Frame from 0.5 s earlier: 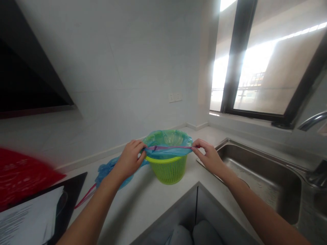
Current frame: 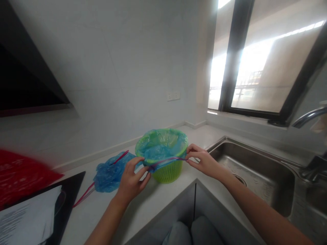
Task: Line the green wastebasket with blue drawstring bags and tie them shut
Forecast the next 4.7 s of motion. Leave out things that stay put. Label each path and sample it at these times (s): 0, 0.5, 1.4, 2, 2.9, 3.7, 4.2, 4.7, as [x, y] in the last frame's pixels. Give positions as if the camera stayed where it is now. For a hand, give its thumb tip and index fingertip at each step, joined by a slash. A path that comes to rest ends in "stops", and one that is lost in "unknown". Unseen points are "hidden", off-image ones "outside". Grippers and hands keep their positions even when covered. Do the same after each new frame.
left hand: [146, 171]/[148, 169] [138, 166]/[137, 161] [142, 140]/[140, 137] [150, 140]/[147, 135] [140, 141]/[141, 140] [151, 139]/[150, 138] [147, 139]/[143, 134] [138, 141]/[139, 139]
right hand: [188, 161]/[185, 162] [191, 157]/[188, 157] [189, 138]/[193, 139] [197, 134]/[197, 138] [192, 132]/[193, 131] [193, 140]/[200, 142] [190, 138]/[188, 140] [196, 133]/[198, 137]

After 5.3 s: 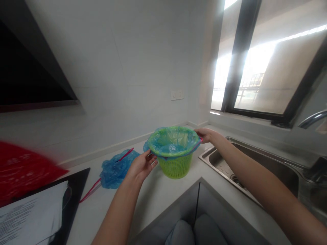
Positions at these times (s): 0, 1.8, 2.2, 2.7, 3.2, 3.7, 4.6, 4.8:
left hand: [152, 150]/[152, 151] [154, 140]/[154, 139] [151, 132]/[149, 134] [153, 130]/[151, 128] [146, 130]/[145, 129] [143, 139]/[146, 130] [133, 148]/[130, 140] [131, 146]/[127, 142]
right hand: [191, 134]/[191, 134] [195, 145]/[201, 149] [188, 138]/[194, 141] [186, 131]/[192, 134] [192, 130]/[196, 133] [193, 132]/[195, 134] [202, 137]/[206, 138] [204, 137]/[207, 141]

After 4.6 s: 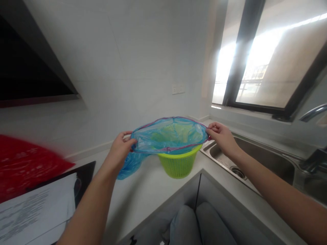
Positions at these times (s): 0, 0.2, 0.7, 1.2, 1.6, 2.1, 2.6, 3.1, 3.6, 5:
left hand: [138, 141]/[134, 134] [136, 140]/[131, 136] [136, 141]/[133, 136] [137, 138]/[135, 137] [128, 135]/[126, 134] [132, 139]/[128, 134] [124, 129]/[124, 121] [124, 125]/[120, 116] [127, 120]/[128, 117] [140, 119]/[139, 112]
right hand: [205, 130]/[208, 131] [207, 130]/[209, 134] [209, 133]/[207, 130] [206, 123]/[207, 123] [214, 124]/[213, 121] [211, 123]/[213, 119] [214, 130]/[212, 124] [216, 124]/[216, 118] [215, 118]/[214, 122] [212, 104]/[204, 108]

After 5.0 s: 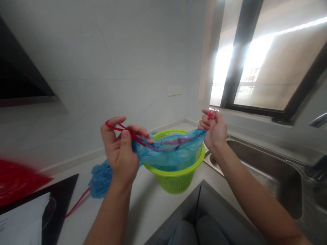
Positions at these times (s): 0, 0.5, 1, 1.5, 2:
blue plastic bag with red drawstring: [171, 149] [176, 156] [180, 159] [179, 159] [177, 156]
left hand: [125, 130]/[124, 122] [179, 130]/[180, 137] [183, 141]/[179, 129] [181, 142]/[174, 138] [174, 138]/[178, 137]
right hand: [215, 108]/[206, 112] [172, 125]/[173, 136] [179, 130]/[178, 144] [180, 133]/[182, 131] [187, 143]/[180, 148]

